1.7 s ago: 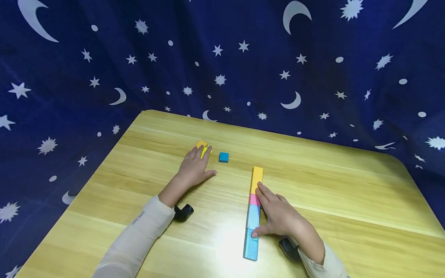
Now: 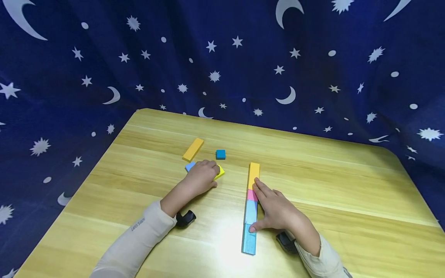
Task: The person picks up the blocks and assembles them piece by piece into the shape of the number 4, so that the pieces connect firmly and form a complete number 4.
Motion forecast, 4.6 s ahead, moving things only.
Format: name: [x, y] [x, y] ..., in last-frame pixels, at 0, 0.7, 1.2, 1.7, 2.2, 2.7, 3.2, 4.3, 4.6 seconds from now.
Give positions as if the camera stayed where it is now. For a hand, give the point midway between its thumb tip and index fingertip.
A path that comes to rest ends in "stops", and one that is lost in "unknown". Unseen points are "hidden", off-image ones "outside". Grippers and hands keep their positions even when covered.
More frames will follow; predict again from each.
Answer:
yellow rectangular block: [219, 172] [235, 192] [239, 193] [240, 193] [239, 193] stops
periwinkle blue square block: [191, 167] [191, 167] [191, 167] [191, 167] [191, 167] [191, 167] [191, 167] [200, 173] [210, 181]
left hand: [222, 181] [241, 191] [246, 191] [248, 191] [247, 191] [247, 191] [233, 176] [208, 174] [217, 180]

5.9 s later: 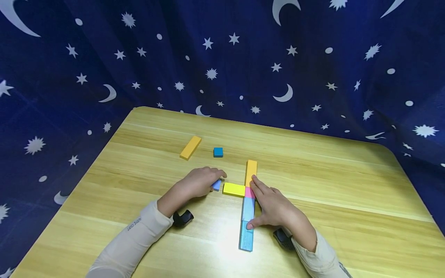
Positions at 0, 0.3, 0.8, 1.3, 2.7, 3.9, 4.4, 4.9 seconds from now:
long orange block: [191, 148] [191, 148] [191, 148] [191, 148] [191, 148] [209, 156] [219, 160] [224, 164]
teal square block: [218, 152] [218, 152] [218, 152] [218, 152] [218, 152] [220, 153] [229, 157] [235, 159]
left hand: [224, 183] [224, 183] [225, 184] [226, 184] [220, 175] [210, 168] [217, 169] [222, 173]

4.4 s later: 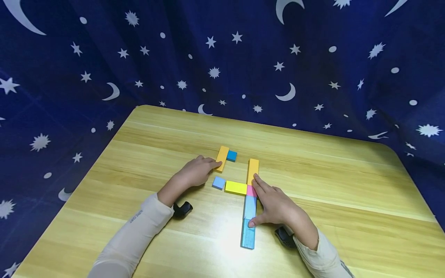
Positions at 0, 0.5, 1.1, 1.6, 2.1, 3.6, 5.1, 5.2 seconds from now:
teal square block: [232, 156] [237, 158] [239, 160] stops
left hand: [219, 167] [224, 171] [226, 173] [228, 177] unknown

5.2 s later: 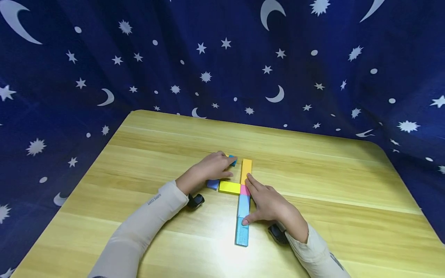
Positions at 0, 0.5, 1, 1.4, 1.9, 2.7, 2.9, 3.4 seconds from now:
teal square block: [233, 161] [237, 155] [232, 151] [229, 151] [227, 151] hidden hidden hidden
left hand: [240, 167] [245, 162] [239, 155] [235, 155] [234, 156] unknown

